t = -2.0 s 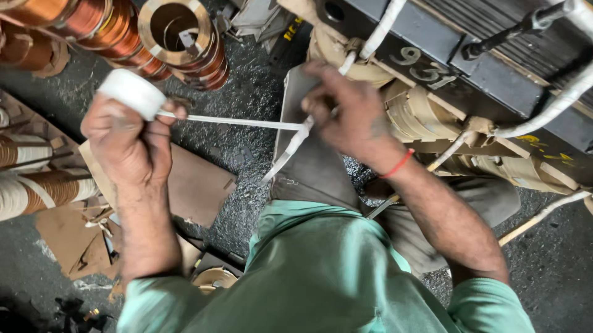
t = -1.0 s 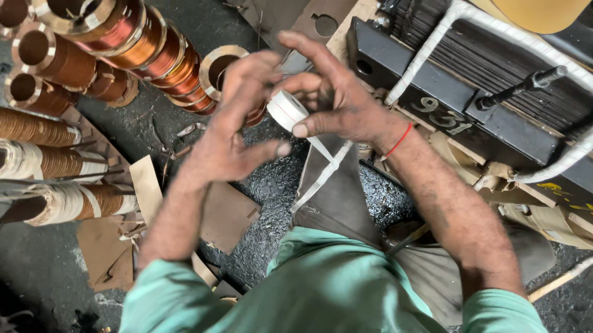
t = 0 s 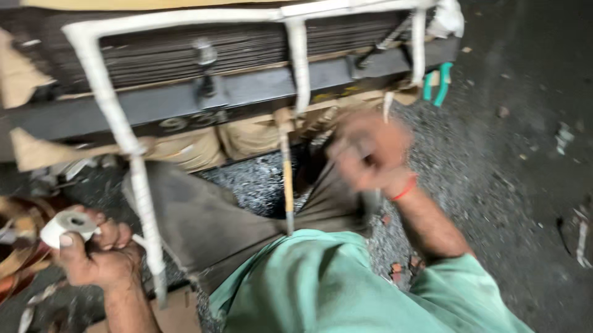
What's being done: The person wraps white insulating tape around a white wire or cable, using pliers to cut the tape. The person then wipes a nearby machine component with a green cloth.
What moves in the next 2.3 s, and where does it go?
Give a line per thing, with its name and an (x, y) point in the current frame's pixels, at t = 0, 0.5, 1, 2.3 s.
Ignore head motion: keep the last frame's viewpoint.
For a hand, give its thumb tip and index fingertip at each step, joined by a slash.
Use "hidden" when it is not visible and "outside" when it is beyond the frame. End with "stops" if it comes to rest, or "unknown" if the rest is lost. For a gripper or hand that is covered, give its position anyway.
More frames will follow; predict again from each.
white tape roll: (70, 228) (194, 274) (96, 217) (138, 276)
green-handled pliers: (437, 81) (446, 72) (438, 144) (199, 267)
left hand: (66, 236)/(84, 219) (176, 266)/(165, 249) (122, 226)/(82, 209) (147, 260)/(108, 257)
right hand: (341, 148)/(350, 143) (432, 84)/(446, 80) (417, 142)/(439, 133) (196, 263)/(179, 267)

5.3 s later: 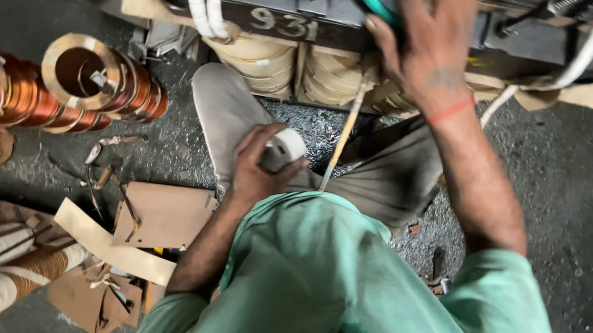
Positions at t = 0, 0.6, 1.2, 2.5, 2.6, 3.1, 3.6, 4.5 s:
white tape roll: (284, 149) (331, 157) (349, 178) (332, 179) (332, 179) (331, 172) (333, 166) (341, 155)
green-handled pliers: (382, 9) (400, 33) stops
left hand: (304, 160)/(285, 124) (321, 165)/(319, 131) (250, 146)/(262, 134) (317, 167)/(326, 161) (318, 163)/(327, 159) (320, 157)/(333, 154) (316, 149)/(329, 146) (343, 152)/(342, 149)
right hand: (384, 34)/outside (324, 169)/(330, 142) (352, 190)/(350, 174) (335, 193)/(335, 166) (335, 192)/(332, 162) (326, 180)/(337, 152) (330, 172)/(341, 155) (340, 160)/(356, 146)

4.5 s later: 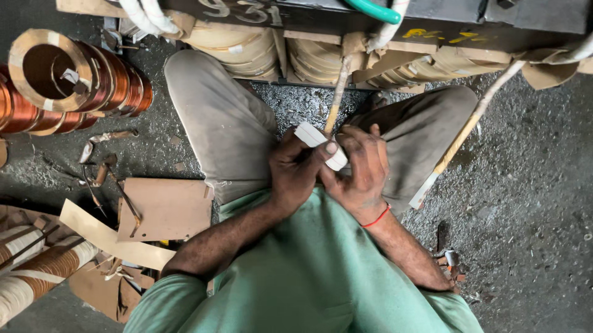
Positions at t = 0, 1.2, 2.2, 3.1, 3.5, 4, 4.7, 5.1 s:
white tape roll: (326, 150) (362, 107) (384, 112) (385, 124) (387, 117) (390, 129) (313, 116) (328, 114)
paper-covered lead wire: (336, 102) (335, 119) (331, 125) (336, 100) (333, 106) (338, 105) (373, 80) (351, 78)
left hand: (329, 147)/(328, 143) (326, 90)/(333, 95) (325, 109)/(324, 104) (338, 106)/(332, 112) (342, 109)/(336, 97) (345, 105)/(339, 88) (347, 109)/(350, 88) (313, 121)/(310, 76)
right hand: (326, 155)/(341, 140) (351, 116)/(351, 96) (385, 120)/(391, 98) (384, 134)/(390, 112) (385, 127)/(391, 106) (393, 137)/(396, 116) (325, 133)/(311, 102) (319, 119)/(306, 90)

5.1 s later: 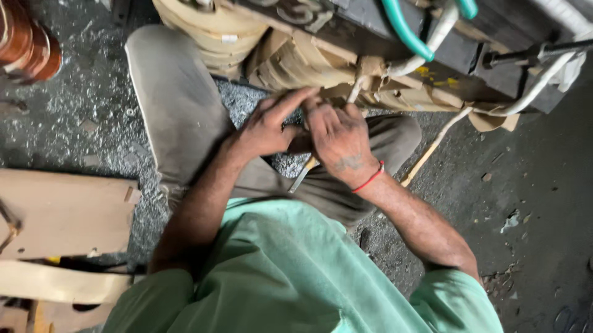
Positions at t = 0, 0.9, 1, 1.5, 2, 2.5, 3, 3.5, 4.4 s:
white tape roll: (322, 127) (345, 129) (349, 132) (399, 173) (351, 153) (318, 138) (366, 160) (353, 156) (333, 148)
paper-covered lead wire: (352, 97) (323, 132) (323, 132) (330, 136) (320, 177) (320, 177) (338, 155) (348, 124) (332, 144)
left hand: (301, 130)/(313, 87) (320, 125)/(324, 111) (309, 127)/(323, 129) (327, 159)/(329, 166) (322, 152)/(324, 113) (315, 147)/(323, 137) (312, 160)/(328, 163) (332, 183)/(321, 131) (324, 160)/(332, 147)
right hand: (313, 129)/(309, 99) (337, 135)/(344, 117) (345, 139)/(352, 117) (378, 175)/(373, 158) (302, 161)/(325, 138) (331, 150)/(352, 112) (350, 167)/(355, 150) (328, 155)/(329, 142) (328, 159)/(354, 116)

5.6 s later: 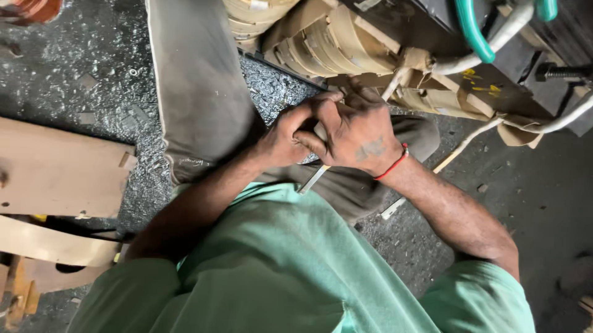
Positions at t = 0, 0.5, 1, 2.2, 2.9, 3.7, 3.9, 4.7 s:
white tape roll: (322, 130) (337, 134) (388, 188) (337, 147) (385, 208) (325, 140) (327, 146) hidden
paper-covered lead wire: (385, 95) (385, 95) (355, 135) (353, 133) (361, 141) (321, 183) (321, 183) (363, 140)
left hand: (325, 143)/(332, 101) (334, 138)/(343, 138) (322, 163)/(333, 171) (333, 160)/(344, 139) (335, 180)/(335, 194) (322, 149)/(326, 124) (328, 147)/(338, 137) (329, 181)/(332, 195)
right hand: (299, 139)/(324, 107) (345, 153)/(371, 122) (363, 185)/(369, 169) (337, 162)/(350, 134) (371, 214)/(375, 205) (317, 161)/(333, 132) (342, 174)/(361, 147) (364, 210)/(364, 199)

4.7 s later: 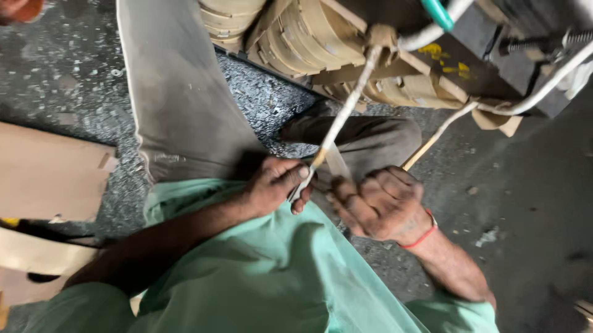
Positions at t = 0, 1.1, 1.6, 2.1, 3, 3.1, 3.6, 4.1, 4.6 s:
white tape roll: hidden (311, 149) (356, 189) (338, 179) (311, 164) hidden hidden hidden (303, 142)
paper-covered lead wire: (337, 125) (325, 120) (331, 124) (348, 99) (334, 120) (334, 120) (343, 124) (350, 107) (334, 124)
left hand: (307, 170)/(311, 185) (304, 163)/(310, 146) (303, 172)/(308, 180) (295, 167)/(292, 126) (301, 172)/(310, 170) (295, 173)/(311, 165) (314, 180)/(319, 175) (304, 170)/(283, 126) (299, 149)/(318, 140)
right hand: (339, 193)/(337, 180) (303, 165)/(318, 128) (333, 189)/(335, 170) (275, 145)/(277, 128) (308, 171)/(311, 143) (319, 175)/(318, 153) (334, 204)/(327, 183) (279, 153)/(283, 113) (319, 171)/(325, 140)

